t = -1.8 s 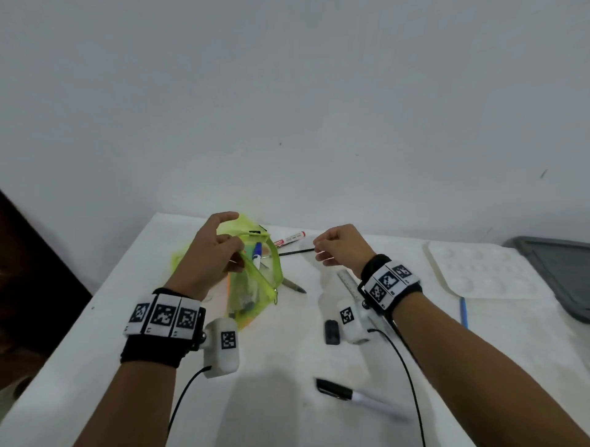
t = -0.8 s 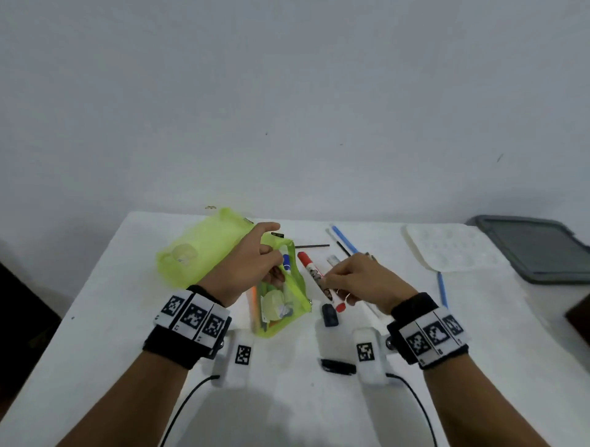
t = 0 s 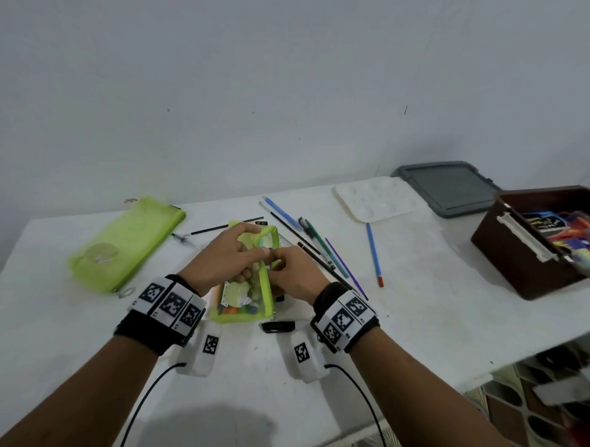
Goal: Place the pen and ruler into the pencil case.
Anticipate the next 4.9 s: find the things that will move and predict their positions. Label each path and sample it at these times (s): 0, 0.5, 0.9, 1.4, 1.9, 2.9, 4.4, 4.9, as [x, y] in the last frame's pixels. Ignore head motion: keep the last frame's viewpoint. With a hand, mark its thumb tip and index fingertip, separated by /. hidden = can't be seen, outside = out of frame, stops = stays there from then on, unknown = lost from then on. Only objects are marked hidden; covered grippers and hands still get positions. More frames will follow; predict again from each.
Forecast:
green mesh pencil case with markers: [245, 281] [245, 279] [249, 278] [249, 277] [250, 270] [244, 275] [246, 271] [247, 265]
black-capped white marker: [288, 326] [288, 326] [288, 326] [288, 326] [274, 328] [261, 276] hidden hidden
left hand: [270, 247]/[265, 230] [264, 254]/[265, 242] [266, 261]/[263, 247] [254, 273]/[257, 259] [257, 317]/[264, 299] [258, 297]/[252, 299] [259, 303]/[260, 276] [255, 313]/[245, 308]
right hand: [264, 272]/[261, 269] [273, 285]/[262, 291] [280, 280]/[270, 287] [283, 308]/[283, 307] [277, 335]/[274, 325] [265, 255]/[266, 261] [255, 328]/[270, 328] [274, 307]/[273, 314]

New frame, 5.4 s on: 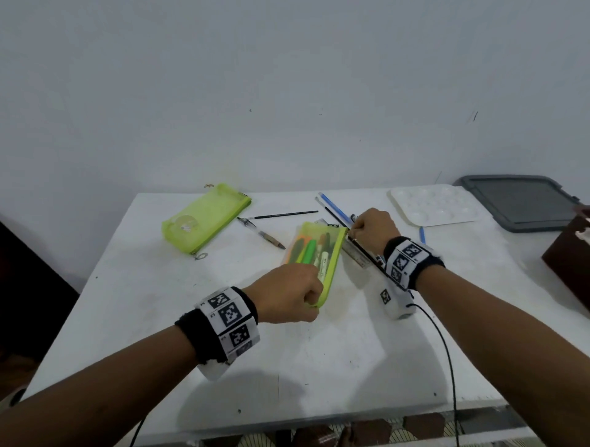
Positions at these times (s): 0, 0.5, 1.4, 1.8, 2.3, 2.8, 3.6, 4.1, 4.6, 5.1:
green mesh pencil case with markers: [313, 256] [315, 266] outside outside outside outside outside hidden hidden hidden
lime green mesh pencil case: [206, 218] [206, 218] [206, 218] [206, 218] [206, 218] [206, 218] [206, 218] [206, 218] [220, 212] [233, 220]
metal drawing compass: [261, 233] [261, 233] [261, 233] [261, 233] [261, 233] [261, 233] [261, 233] [261, 233] [261, 233] [268, 221]
left hand: [315, 311]/[301, 306] [306, 271]/[301, 249] [556, 209]/[542, 214] outside outside outside [461, 186]/[455, 190] [273, 221]/[270, 224] [220, 231]/[212, 225] [231, 226]/[226, 230]
right hand: [356, 231]/[358, 238] [328, 250]/[333, 255] outside outside outside outside [554, 182]/[550, 186] [361, 219]/[364, 225] [275, 230]/[282, 233] [271, 225]/[273, 234]

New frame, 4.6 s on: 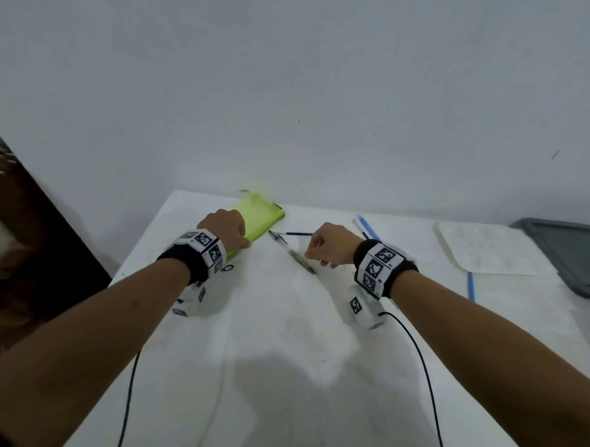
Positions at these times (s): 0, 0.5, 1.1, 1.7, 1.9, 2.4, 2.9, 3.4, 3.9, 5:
lime green mesh pencil case: [251, 219] [261, 230] [309, 264] [316, 274] [318, 274] [327, 270] [309, 253] [313, 255] [334, 267] [349, 271]
metal drawing compass: [292, 253] [299, 242] [331, 266] [333, 279] [336, 290] hidden hidden hidden hidden hidden
short thin black paintbrush: [299, 234] [299, 234] [299, 234] [299, 234] [299, 234] [299, 234] [299, 234] [345, 228] [376, 248] [361, 289]
small black eraser: [368, 310] [368, 310] [368, 310] [368, 310] [368, 310] [368, 310] [383, 300] [398, 289] [415, 278] [384, 291]
left hand: [249, 244]/[242, 235] [261, 242]/[256, 244] [320, 261]/[317, 266] [317, 269]/[341, 263] [322, 267]/[339, 262] [327, 262]/[342, 249] [302, 241]/[315, 228] [309, 241]/[320, 228] [343, 260]/[348, 246] [364, 268]/[371, 248]
right hand: [306, 252]/[314, 257] [303, 247]/[305, 257] [333, 285]/[334, 294] [332, 280]/[339, 283] [332, 276]/[338, 281] [378, 277]/[376, 279] [369, 261]/[376, 272] [344, 244]/[351, 247] [392, 267]/[389, 270] [363, 283]/[366, 287]

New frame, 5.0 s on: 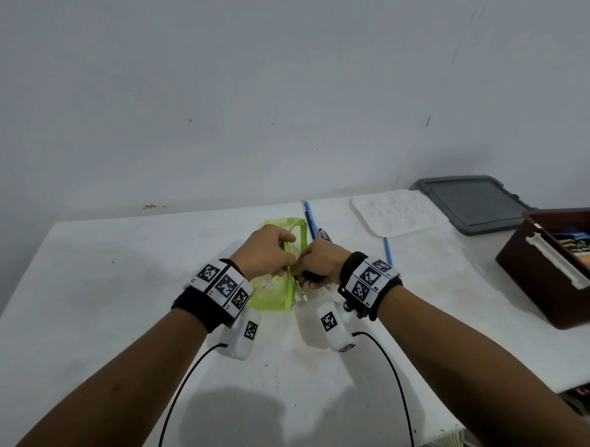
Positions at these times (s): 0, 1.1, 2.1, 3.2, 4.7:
lime green mesh pencil case: [278, 265] [268, 265] [280, 264] [283, 275] [296, 255]
short thin black paintbrush: [297, 278] hidden [281, 256] hidden hidden
small black eraser: [313, 277] [302, 286] [298, 290] [295, 274] [301, 264]
grey pen with black clip: [324, 235] [324, 235] [324, 235] [324, 235] [341, 252]
left hand: [289, 260]/[293, 238] [280, 267]/[282, 229] [285, 289]/[284, 242] [291, 276]/[296, 249] [292, 259]/[291, 240]
right hand: [293, 274]/[296, 277] [282, 283]/[278, 285] [278, 279]/[279, 284] [297, 271]/[296, 269] [336, 257]/[345, 261]

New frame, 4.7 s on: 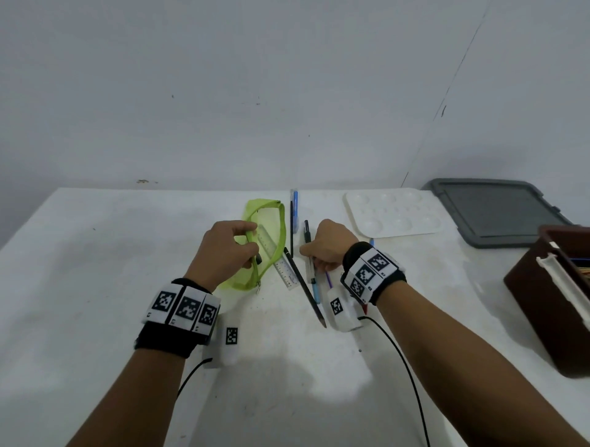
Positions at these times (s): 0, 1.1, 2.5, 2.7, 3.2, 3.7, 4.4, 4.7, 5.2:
lime green mesh pencil case: [258, 243] [247, 235] [259, 244] [262, 245] [266, 244] [265, 243] [256, 258] [256, 253] [249, 241]
grey pen with black clip: [309, 247] [253, 233] hidden hidden hidden hidden hidden hidden hidden
blue pencil with red end: [371, 267] [371, 267] [371, 267] [367, 275] [342, 272] [332, 281] [276, 252] [266, 245] [248, 234]
thin purple paintbrush: [328, 278] [328, 278] [328, 278] [328, 278] [328, 278] [330, 295] [265, 263] [259, 252] [251, 237]
black pencil: [305, 288] [305, 288] [305, 288] [305, 288] [305, 288] [305, 288] [305, 288] [305, 288] [288, 293]
left hand: [251, 247]/[256, 228] [240, 232]/[239, 211] [259, 245]/[264, 224] [267, 249]/[269, 230] [270, 249]/[272, 231] [267, 248]/[269, 230] [255, 259]/[271, 234] [261, 253]/[269, 227] [237, 238]/[242, 215]
right hand: [306, 251]/[314, 258] [294, 209]/[305, 208] [330, 249]/[336, 258] [355, 266]/[372, 270] [341, 271]/[348, 277] [316, 275]/[332, 266] [274, 246]/[279, 247] [267, 242]/[267, 247] [291, 264]/[304, 270]

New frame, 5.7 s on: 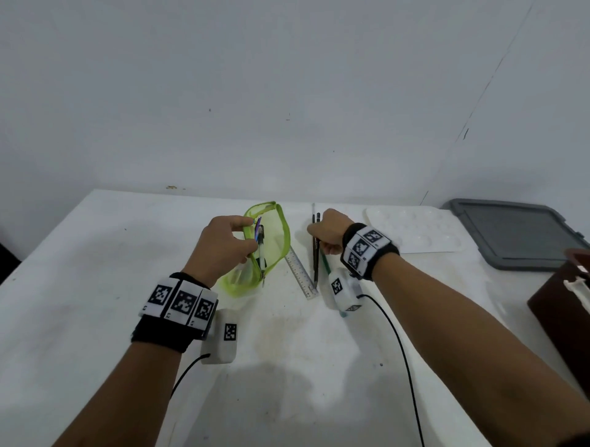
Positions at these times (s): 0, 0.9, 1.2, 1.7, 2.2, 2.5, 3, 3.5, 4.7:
lime green mesh pencil case: [260, 247] [260, 248] [265, 252] [268, 254] [273, 257] [274, 258] [271, 259] stops
black pencil: [317, 249] [302, 259] [291, 266] [284, 257] [311, 296] [306, 294] [306, 294] [304, 286] [283, 233]
long black paintbrush with white tip: [313, 241] [299, 255] [284, 246] [275, 244] [289, 254] [293, 268] [281, 265] [279, 237] hidden
left hand: [251, 243]/[255, 221] [255, 246]/[262, 224] [259, 251]/[268, 227] [264, 254]/[275, 228] [272, 260]/[281, 235] [278, 266]/[285, 240] [276, 263]/[282, 238] [271, 262]/[277, 237] [278, 257]/[278, 229]
right hand: [316, 231]/[319, 236] [298, 243]/[308, 246] [287, 248]/[295, 253] [283, 238]/[287, 249] [296, 273]/[307, 275] [294, 263]/[298, 268] [283, 257]/[287, 267] [285, 260]/[296, 268] [276, 247]/[274, 254]

